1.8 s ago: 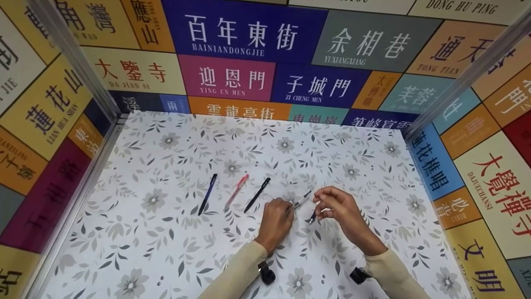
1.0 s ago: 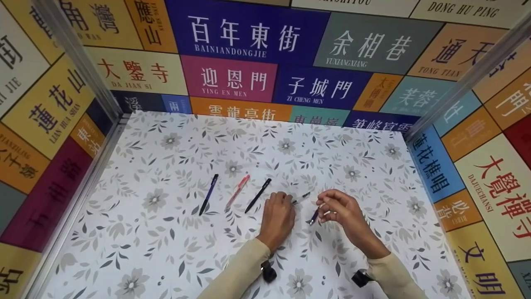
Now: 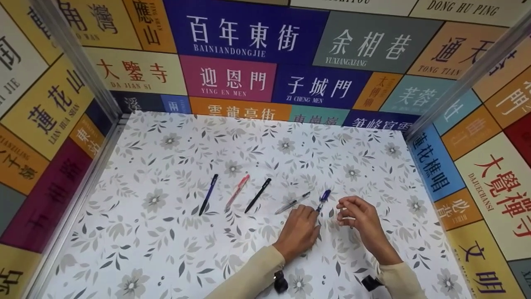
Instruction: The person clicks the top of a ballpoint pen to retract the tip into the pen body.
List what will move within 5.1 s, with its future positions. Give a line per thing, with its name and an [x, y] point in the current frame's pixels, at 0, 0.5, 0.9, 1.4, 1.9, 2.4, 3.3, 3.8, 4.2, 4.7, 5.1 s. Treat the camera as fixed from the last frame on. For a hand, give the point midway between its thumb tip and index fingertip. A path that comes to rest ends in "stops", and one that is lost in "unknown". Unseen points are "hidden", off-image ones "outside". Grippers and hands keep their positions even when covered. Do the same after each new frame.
purple and silver click pen: [319, 207] [319, 207] [319, 207] [320, 205] [319, 207] [318, 207] [322, 201] [317, 199] [310, 199] [303, 198] [298, 200]
left hand: [322, 215] [323, 211] [324, 208] [323, 206] [321, 205] [319, 207] [326, 203] [323, 202] [316, 202] [310, 203] [305, 204]
right hand: [345, 198] [350, 200] [351, 202] [349, 202] [348, 203] [347, 203] [334, 196] [326, 190] [320, 189] [311, 187] [306, 186]

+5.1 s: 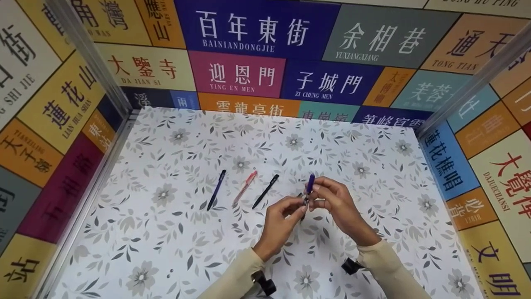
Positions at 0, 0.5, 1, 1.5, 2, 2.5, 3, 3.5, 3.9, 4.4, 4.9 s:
purple and silver click pen: [307, 196] [305, 197] [307, 198] [310, 200] [311, 201] [313, 201] [315, 202] [315, 202] [313, 200] [308, 200] [315, 205]
right hand: [315, 183] [314, 182] [315, 181] [318, 182] [318, 182] [320, 183] [323, 185] [323, 186] [319, 189] [329, 186] [334, 188]

